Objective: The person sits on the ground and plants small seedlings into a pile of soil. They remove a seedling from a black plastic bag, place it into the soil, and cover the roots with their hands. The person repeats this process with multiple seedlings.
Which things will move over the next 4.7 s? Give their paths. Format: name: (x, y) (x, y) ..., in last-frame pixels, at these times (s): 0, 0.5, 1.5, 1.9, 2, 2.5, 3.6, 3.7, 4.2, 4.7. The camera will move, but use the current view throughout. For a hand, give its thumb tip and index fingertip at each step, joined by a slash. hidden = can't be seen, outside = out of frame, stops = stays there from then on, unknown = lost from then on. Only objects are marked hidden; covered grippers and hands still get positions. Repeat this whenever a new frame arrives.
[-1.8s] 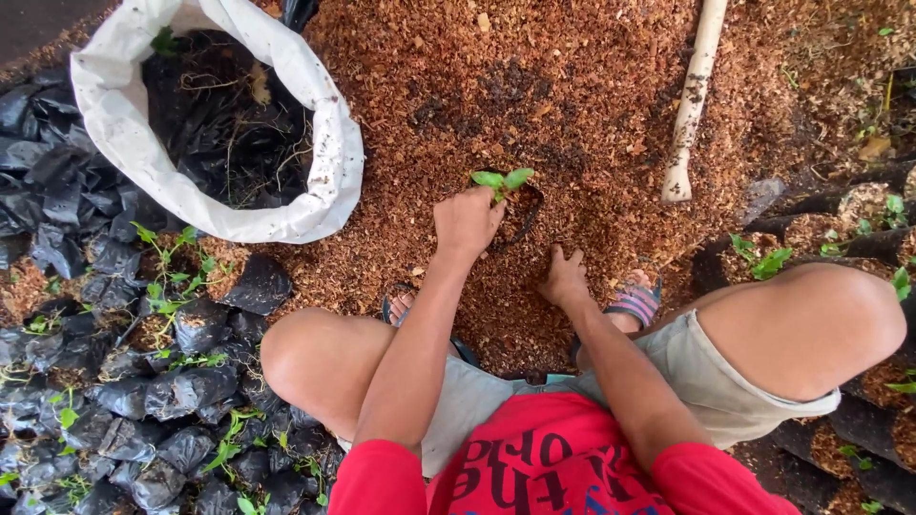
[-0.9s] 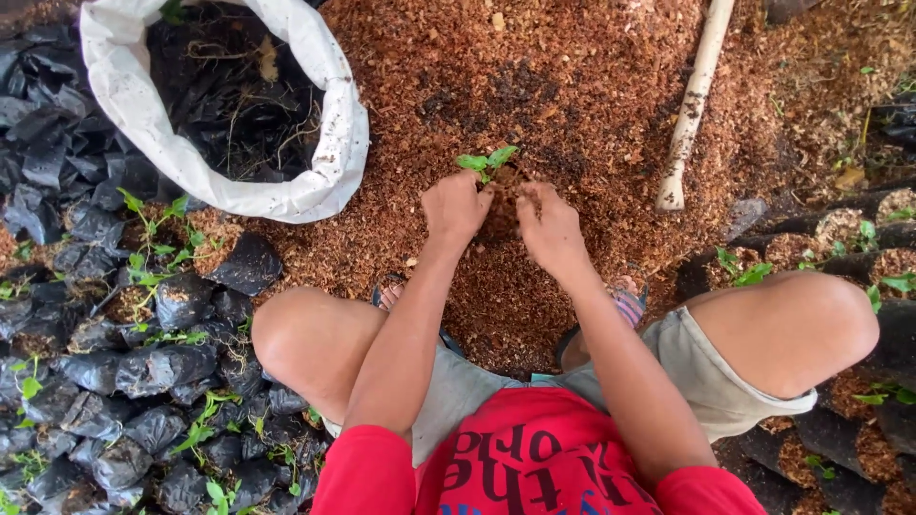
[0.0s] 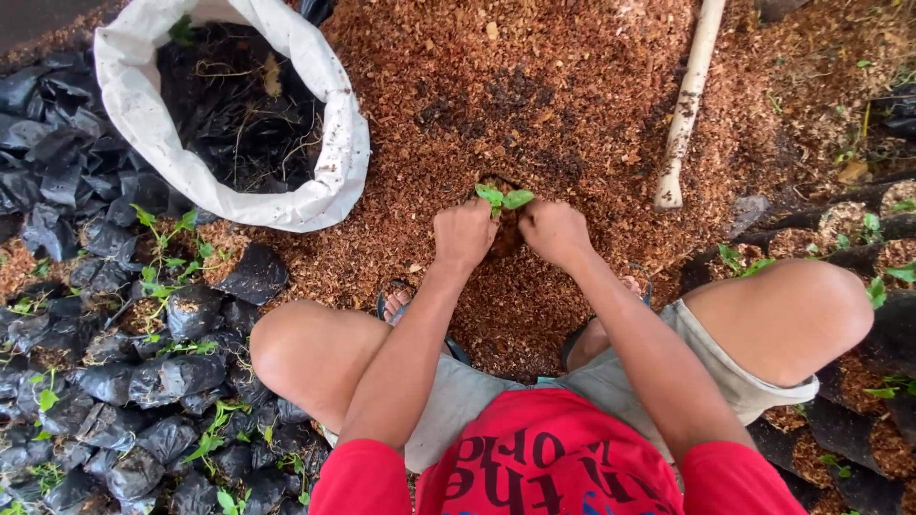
left hand: (488, 214)/(480, 217) (486, 220)/(481, 220) (504, 215)/(493, 217) (503, 214)/(490, 218) (501, 213)/(490, 218) (506, 213)/(491, 222) (477, 234)/(473, 232) (474, 226)/(474, 219) (478, 233)/(476, 233) (503, 220)/(494, 213)
right hand: (535, 212)/(540, 214) (531, 216)/(535, 203) (519, 254)/(511, 248) (488, 272)/(493, 271) (479, 270)/(485, 280) (512, 242)/(515, 236) (501, 223)/(510, 209) (500, 224)/(510, 213) (500, 229)/(510, 218) (552, 212)/(541, 203)

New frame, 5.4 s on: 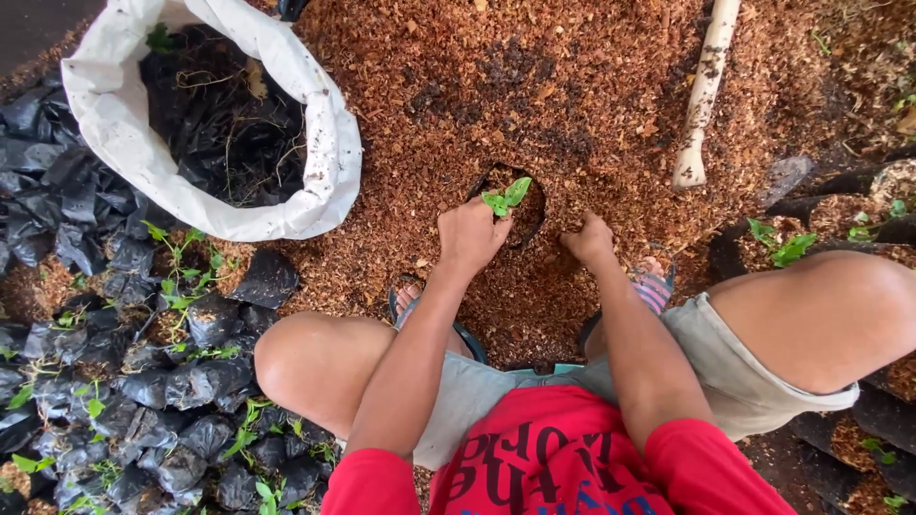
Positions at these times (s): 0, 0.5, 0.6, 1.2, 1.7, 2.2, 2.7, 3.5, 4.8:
small green seedling: (505, 199) (495, 190) (492, 192) (507, 204) (526, 214) (527, 219) (536, 215) (525, 209) (503, 184)
right hand: (559, 242)/(575, 225) (520, 215)/(525, 182) (529, 220)/(533, 188) (531, 208)/(525, 205) (544, 241)/(548, 191) (538, 214)/(541, 189) (482, 188)/(483, 183) (519, 151)/(493, 175) (526, 237)/(525, 225)

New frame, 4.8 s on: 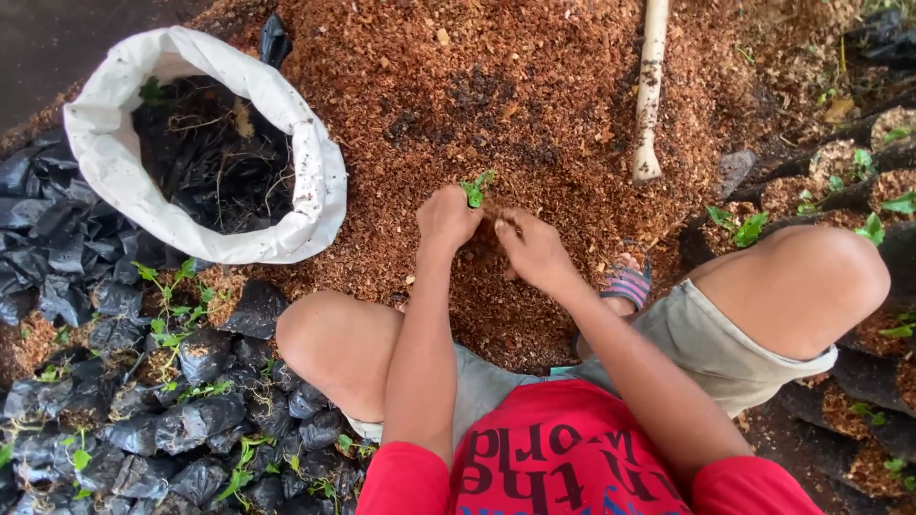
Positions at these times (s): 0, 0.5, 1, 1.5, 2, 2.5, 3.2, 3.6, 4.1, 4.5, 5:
small green seedling: (477, 189) (475, 190) (478, 194) (484, 198) (475, 199) (475, 199) (475, 199) (477, 198) (476, 202) (477, 201) (461, 175)
black plastic planting bag: (485, 223) (485, 223) (485, 223) (485, 223) (485, 223) (485, 223) (485, 223) (482, 220) (480, 223) (479, 224) (470, 209)
left hand: (480, 210)/(464, 222) (478, 210)/(466, 221) (472, 212)/(464, 225) (463, 220)/(467, 216) (454, 212)/(464, 201) (451, 227)/(447, 228) (448, 221)/(434, 208) (453, 226)/(442, 236) (445, 219)/(439, 236) (429, 207)/(430, 230) (434, 214)/(435, 229)
right hand: (499, 227)/(498, 218) (480, 252)/(480, 239) (494, 216)/(495, 209) (501, 205)/(495, 198) (491, 207)/(494, 207) (501, 230)/(498, 223) (512, 212)/(520, 208) (514, 214)/(520, 215) (510, 214)/(519, 216) (513, 216)/(519, 223) (508, 200)/(513, 217)

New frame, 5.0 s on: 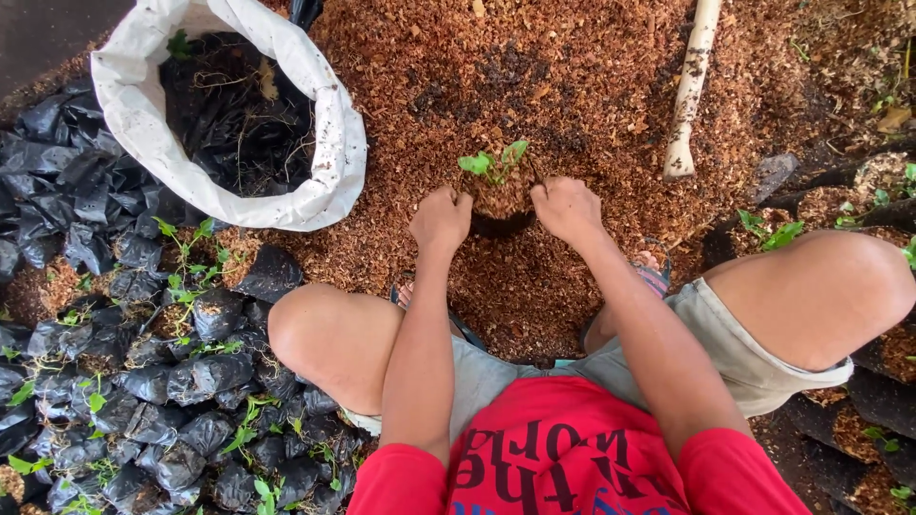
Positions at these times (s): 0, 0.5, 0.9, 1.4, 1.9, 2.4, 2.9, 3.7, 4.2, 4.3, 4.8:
small green seedling: (495, 162) (510, 180) (510, 180) (510, 180) (510, 180) (517, 182) (520, 180) (521, 186) (522, 187) (520, 184) (519, 191)
black plastic planting bag: (499, 196) (509, 205) (506, 207) (510, 204) (509, 205) stops
left hand: (462, 198)/(461, 214) (477, 210)/(469, 227) (477, 218)/(469, 232) (482, 220)/(476, 230) (482, 216)/(478, 229) (497, 207)/(495, 196) (494, 203)/(473, 188) (489, 213)/(494, 204) (504, 236)/(512, 235) stops
right hand: (540, 192)/(543, 209) (548, 210)/(554, 220) (512, 244)/(496, 220) (502, 239)/(492, 221) (508, 242)/(496, 220) (527, 209)/(526, 203) (555, 182)/(555, 181) (554, 216)/(557, 221) (543, 235)/(533, 226) (542, 233)/(531, 227) (536, 237)/(531, 234)

